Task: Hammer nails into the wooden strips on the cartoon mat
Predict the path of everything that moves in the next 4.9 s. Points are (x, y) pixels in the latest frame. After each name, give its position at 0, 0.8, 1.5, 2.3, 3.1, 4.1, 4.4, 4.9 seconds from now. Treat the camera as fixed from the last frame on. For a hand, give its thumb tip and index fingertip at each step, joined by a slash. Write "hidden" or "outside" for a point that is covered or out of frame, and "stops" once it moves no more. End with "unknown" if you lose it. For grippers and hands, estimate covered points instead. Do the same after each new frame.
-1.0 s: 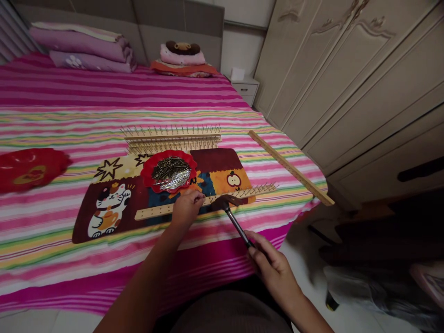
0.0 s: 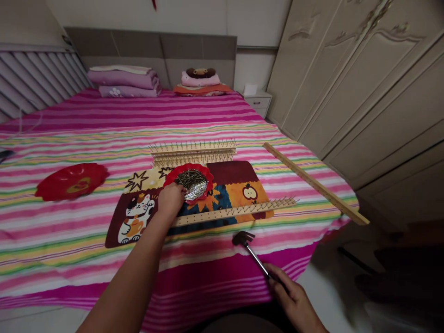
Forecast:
small metal nail: hidden (209, 209) (217, 212) (206, 210) hidden hidden (214, 223) (220, 211)
left hand: (182, 192)/(185, 192) (212, 208)/(208, 209) (220, 211)/(216, 212) (208, 210)/(205, 207) (208, 246)/(210, 246) (211, 245)/(216, 235) (215, 224)/(215, 220) (220, 212)/(220, 209)

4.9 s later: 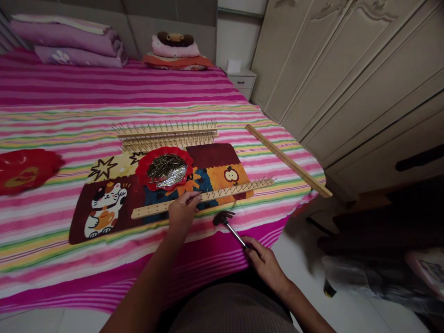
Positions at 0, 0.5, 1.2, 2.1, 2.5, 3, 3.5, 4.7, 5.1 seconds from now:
claw hammer: (237, 236) (238, 236) (233, 220) (234, 237) (233, 237) (233, 237) (233, 238) (232, 238) (224, 214)
small metal nail: hidden hidden hidden hidden hidden hidden (169, 182) (195, 193) (195, 195)
left hand: (200, 196)/(200, 194) (202, 198)/(203, 199) (202, 200)/(205, 201) (151, 173)/(150, 176) (158, 182)/(157, 183) (156, 182)/(155, 185) (165, 183)/(169, 182) (195, 194)/(195, 192) (195, 196)/(196, 198)
right hand: (247, 249)/(239, 240) (249, 249)/(241, 240) (247, 238)/(238, 223) (244, 249)/(237, 240) (244, 250)/(237, 241) (243, 249)/(236, 240) (244, 249)/(236, 241) (244, 249)/(236, 242) (238, 230)/(230, 218)

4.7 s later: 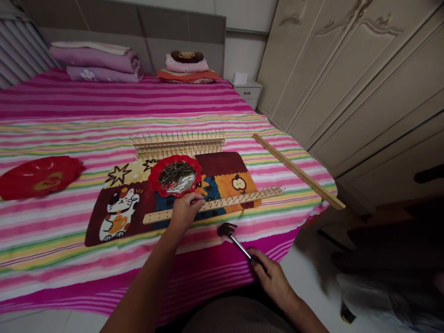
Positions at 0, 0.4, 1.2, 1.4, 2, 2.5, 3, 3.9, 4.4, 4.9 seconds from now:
claw hammer: (241, 248) (234, 223) (240, 249) (239, 249) stops
small metal nail: hidden hidden hidden hidden hidden (181, 197) (198, 208) (196, 209) (191, 205) (202, 205)
left hand: (205, 201)/(204, 200) (204, 203)/(205, 206) (177, 192)/(181, 189) (171, 189)/(172, 190) (170, 187)/(169, 191) (181, 200)/(179, 193) (197, 211)/(197, 206) (196, 213)/(196, 207) (194, 205)/(189, 205) (203, 206)/(202, 207)
right hand: (252, 261)/(245, 253) (248, 240)/(239, 227) (252, 263)/(245, 254) (251, 260)/(243, 254) stops

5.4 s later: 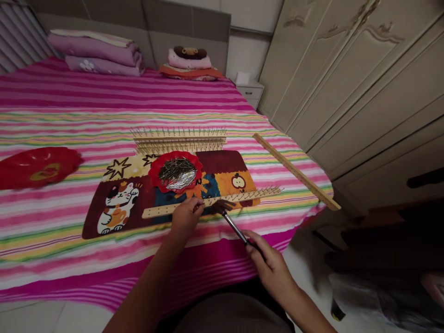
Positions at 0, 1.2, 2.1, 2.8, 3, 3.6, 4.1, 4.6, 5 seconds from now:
claw hammer: (237, 229) (231, 244) (230, 244) (230, 245) (230, 246) (230, 246) (217, 208) (229, 246) (230, 244)
small metal nail: hidden hidden (175, 192) (195, 199) (195, 200) (195, 203) (196, 203) hidden hidden
left hand: (202, 206)/(203, 206) (171, 185)/(172, 187) (175, 198)/(175, 191) (196, 199)/(195, 199) (195, 199)/(195, 200) (195, 202)/(196, 203) (195, 202)/(196, 204) (179, 193)/(182, 191) (175, 182)/(173, 185)
right hand: (249, 247)/(241, 232) (242, 256)/(233, 247) (242, 256)/(233, 248) (242, 256)/(232, 248) (242, 256)/(233, 248) (242, 257)/(233, 250) (230, 224)/(222, 210) (241, 258)/(232, 247) (241, 254)/(231, 247)

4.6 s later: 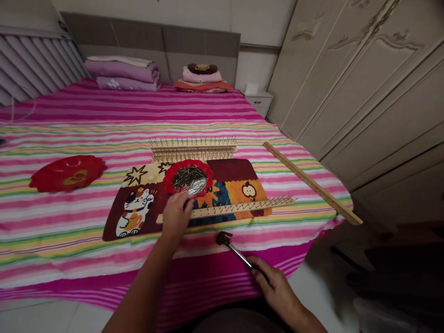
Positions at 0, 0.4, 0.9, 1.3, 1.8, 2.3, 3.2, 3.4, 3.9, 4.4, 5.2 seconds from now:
claw hammer: (241, 256) (241, 255) (240, 255) (240, 255) (241, 256) (241, 256) (237, 236) (243, 253) stops
small metal nail: hidden hidden (183, 190) (193, 200) (205, 209) (207, 210) (207, 214) hidden hidden hidden hidden
small metal nail: hidden hidden hidden hidden hidden hidden hidden hidden hidden (192, 190) (193, 202)
left hand: (192, 199)/(195, 198) (187, 188)/(186, 192) (184, 188)/(181, 190) (194, 203)/(192, 202) (206, 210)/(204, 209) (208, 211)/(207, 212) (206, 214)/(209, 214) (199, 210)/(203, 209) (189, 191)/(189, 191) (195, 192)/(192, 191) (195, 203)/(191, 201)
right hand: (253, 270)/(244, 258) (253, 266)/(242, 258) (252, 268)/(243, 259) (252, 268)/(243, 259) (253, 268)/(243, 261) (253, 268)/(244, 263) (253, 256)/(243, 238) (256, 269)/(246, 255) (255, 264)/(245, 253) stops

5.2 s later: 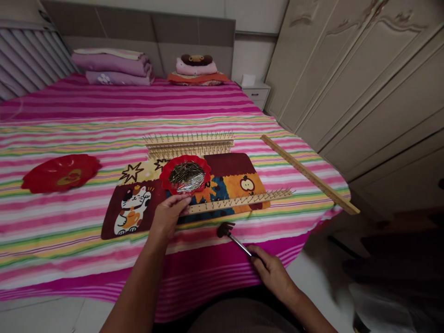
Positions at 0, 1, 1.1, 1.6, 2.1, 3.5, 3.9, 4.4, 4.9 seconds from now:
claw hammer: (241, 245) (241, 246) (241, 246) (230, 227) (232, 235) (238, 246) (238, 246) (238, 245) (223, 219)
small metal nail: (190, 198) (198, 202) (198, 202) (200, 204) (200, 206) hidden hidden hidden hidden
small metal nail: hidden hidden hidden hidden hidden (189, 199) (197, 206) (199, 209) (199, 209)
left hand: (192, 198)/(189, 197) (200, 202)/(198, 202) (200, 203)/(199, 203) (199, 205)/(201, 207) (198, 205)/(200, 207) (191, 201)/(188, 197) (199, 206)/(196, 206) (200, 209)/(199, 209) (199, 211)/(199, 212)
right hand: (254, 257)/(244, 249) (253, 257)/(244, 248) (253, 257)/(244, 248) (245, 243)/(235, 230) (247, 249)/(237, 240) (251, 257)/(242, 255) (250, 257)/(244, 256) (250, 258)/(243, 255) (239, 233)/(229, 222)

